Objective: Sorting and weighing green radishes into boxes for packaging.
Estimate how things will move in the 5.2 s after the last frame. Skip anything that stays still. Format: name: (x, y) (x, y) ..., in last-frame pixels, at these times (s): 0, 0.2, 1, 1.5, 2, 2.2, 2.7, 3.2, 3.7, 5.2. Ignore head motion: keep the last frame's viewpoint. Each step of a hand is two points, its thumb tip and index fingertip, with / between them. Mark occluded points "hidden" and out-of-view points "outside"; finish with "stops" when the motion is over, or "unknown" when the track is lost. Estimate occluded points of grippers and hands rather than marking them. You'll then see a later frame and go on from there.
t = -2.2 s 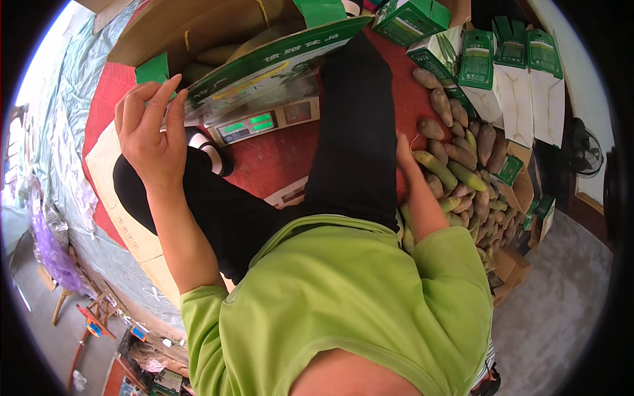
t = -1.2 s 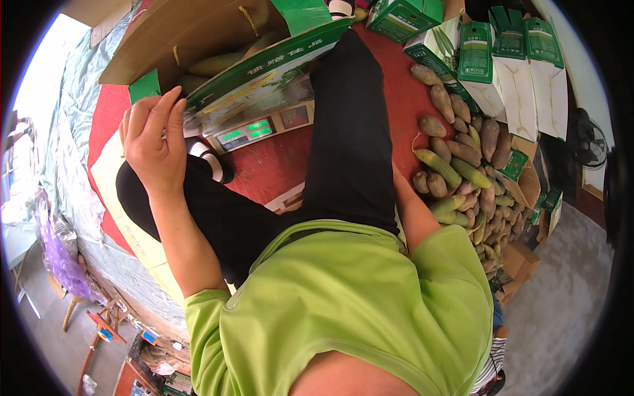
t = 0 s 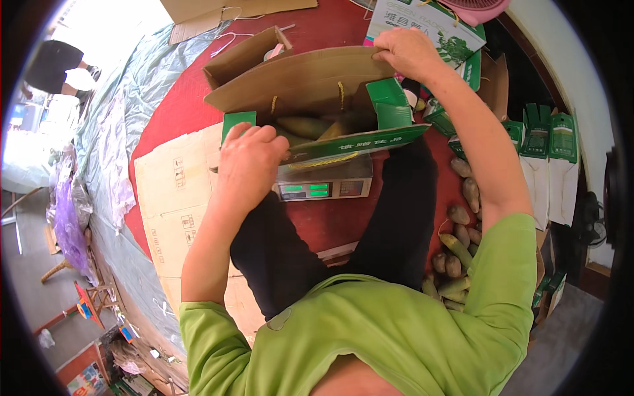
green and white cardboard gift box: (312, 114) (295, 115) (172, 257) (198, 290) (191, 298) stops
green and white cardboard gift box: (477, 87) (477, 87) (477, 87) (477, 87) (477, 87) (477, 87) (479, 91) (480, 114) (479, 159) (383, 141)
left hand: (282, 152)/(277, 152) (233, 152)/(228, 151) (147, 296)/(147, 293) (159, 308)/(153, 299) (263, 178)/(267, 169) (316, 169)/(319, 163) (314, 172)/(315, 167) (318, 173)/(319, 169) (317, 171)/(318, 166) (293, 178)/(305, 151)
right hand: (375, 54)/(384, 53) (342, 34)/(351, 32) (178, 223)/(179, 215) (182, 243)/(184, 238) (425, 101)/(421, 101) (452, 129)/(451, 125) (448, 117)/(453, 116) (453, 145)/(454, 146) (468, 224)/(473, 213) (459, 155)/(455, 146)

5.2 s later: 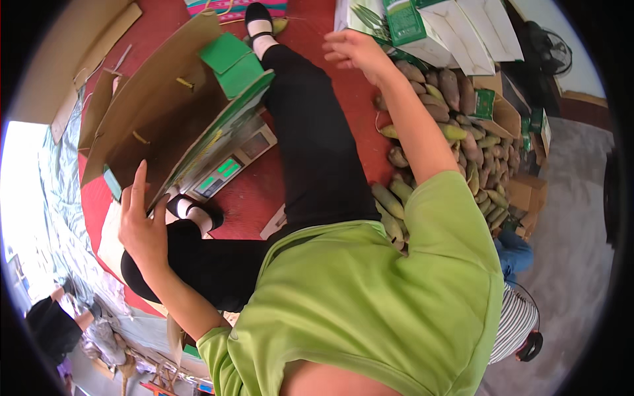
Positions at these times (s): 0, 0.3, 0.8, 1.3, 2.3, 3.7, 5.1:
green and white cardboard gift box: (178, 114) (203, 100) (192, 113) (187, 114) (170, 129) (193, 117) (173, 130)
long green radish: hidden hidden (414, 202) (402, 197) (297, 2) hidden (196, 100)
dark green radish: (387, 201) (387, 201) (387, 201) (387, 201) (387, 201) (385, 202) (118, 95)
left hand: (161, 196)/(150, 169) (159, 183)/(158, 173) (146, 194)/(138, 189) (157, 195)/(156, 183) (166, 198)/(165, 183) (157, 191)/(155, 179) (166, 199)/(165, 182)
right hand: (329, 47)/(323, 41) (368, 157)/(366, 153) (386, 193)/(384, 189) (399, 192)/(398, 186) (345, 1)/outside (382, 190)/(383, 180) (172, 90)/(159, 47)

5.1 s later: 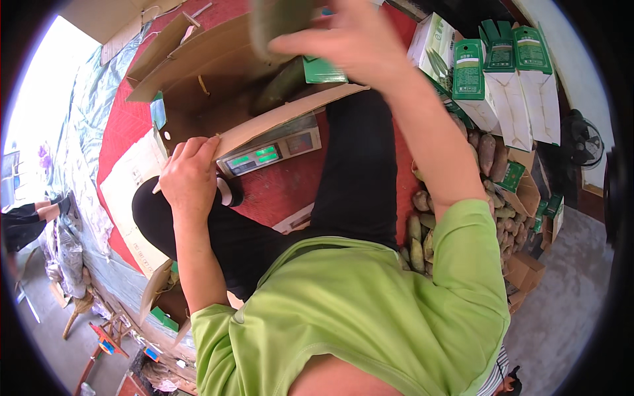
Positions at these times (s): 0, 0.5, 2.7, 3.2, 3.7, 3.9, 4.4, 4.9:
dark green radish: (280, 22) (202, 113) hidden hidden hidden hidden (219, 120) (219, 120)
green radish: (414, 230) (414, 230) (414, 230) (414, 230) (402, 238) (398, 233) (410, 173) (385, 9)
right hand: (279, 53)/(280, 10) (226, 131)/(211, 103) (387, 220)/(388, 219) (386, 239)/(390, 237) (378, 259)/(390, 249) (379, 257)/(391, 246) (400, 195)/(410, 181) (396, 61)/(401, 14)

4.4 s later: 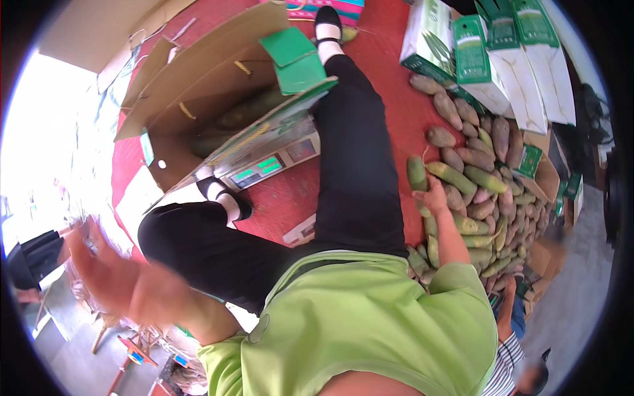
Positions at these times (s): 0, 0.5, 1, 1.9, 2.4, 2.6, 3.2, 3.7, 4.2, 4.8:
green and white cardboard gift box: (228, 104) (238, 105) (232, 114) (240, 99) (226, 102) (234, 102) (229, 104) (231, 111) (221, 104) (240, 121)
green radish: (417, 175) outside (161, 131) hidden hidden hidden hidden (226, 145) hidden hidden
thick yellow-green radish: (469, 226) hidden hidden hidden (467, 222) (456, 222) (450, 216) (431, 97) (222, 117) hidden
left hand: (120, 297)/(74, 239) (216, 186)/(219, 174) (218, 184)/(219, 172) (205, 171)/(206, 163) (198, 169)/(197, 161) (199, 172)/(198, 163) (216, 178)/(215, 168) (215, 180)/(218, 171) (215, 179)/(217, 168) (233, 313)/(237, 290)
right hand: (413, 194)/(423, 178) (376, 62)/(374, 3) (211, 134)/(201, 104) (439, 159)/(443, 152) (460, 218)/(462, 211) (462, 230)/(466, 222) (454, 218)/(463, 207) (464, 121)/(470, 96) (260, 85)/(256, 45) (417, 191)/(419, 186)

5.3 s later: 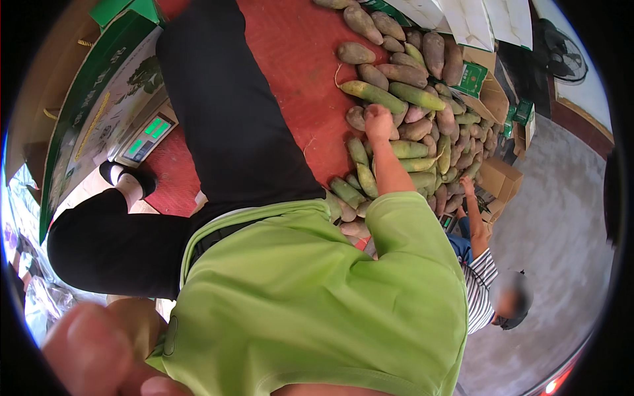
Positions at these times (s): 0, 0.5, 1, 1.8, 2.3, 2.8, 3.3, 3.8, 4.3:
green radish with thin root tail: (373, 95) (373, 95) (372, 96) outside (91, 77) stops
reddish-brown sweet potato: (384, 118) (384, 118) (384, 118) (384, 118) (384, 118) (384, 118) (384, 118) (378, 109) (374, 108)
left hand: (93, 388)/(91, 385) (114, 394)/(111, 390) (111, 381)/(108, 377) (127, 379)/(123, 375) (130, 384)/(125, 380) (65, 292)/(55, 268) (60, 191)/(36, 183) (63, 182)/(44, 179) (77, 193)/(61, 188)
right hand: (366, 113)/(367, 109) (391, 108)/(410, 97) (383, 114)/(400, 107) outside (54, 59)/(80, 20) (83, 38)/(91, 9) (355, 61)/(357, 52) (382, 124)/(386, 100) (374, 121)/(382, 97)

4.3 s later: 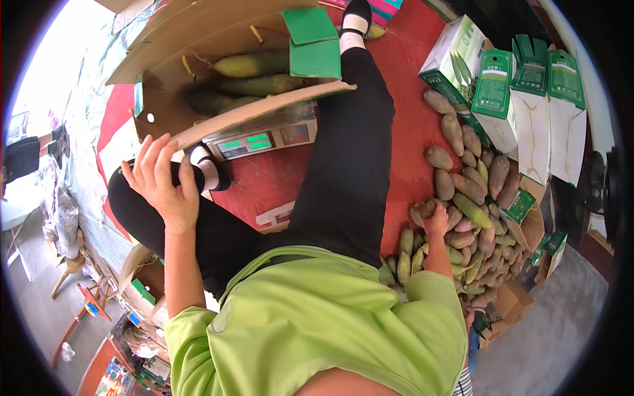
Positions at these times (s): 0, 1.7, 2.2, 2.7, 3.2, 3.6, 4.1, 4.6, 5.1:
reddish-brown sweet potato: (428, 209) (208, 100) (208, 100) (208, 100) (208, 100) (208, 100) (208, 100) (208, 100) hidden
brown sweet potato: (417, 215) (417, 215) (417, 215) (421, 217) (415, 217) (422, 180) (411, 19) (246, 102) hidden
left hand: (184, 156)/(173, 140) (184, 156)/(168, 138) (187, 149)/(167, 130) (185, 153)/(169, 135) (186, 154)/(169, 136) (190, 158)/(177, 137) (192, 159)/(184, 136) (187, 157)/(179, 131) (187, 150)/(166, 125)
right hand: (424, 220)/(437, 202) (405, 158)/(410, 151) (394, 229)/(399, 226) (410, 218)/(419, 199) (409, 219)/(419, 207) (418, 180)/(434, 171) (460, 37)/(475, 11) (381, 42)/(383, 25) (383, 192)/(385, 188)

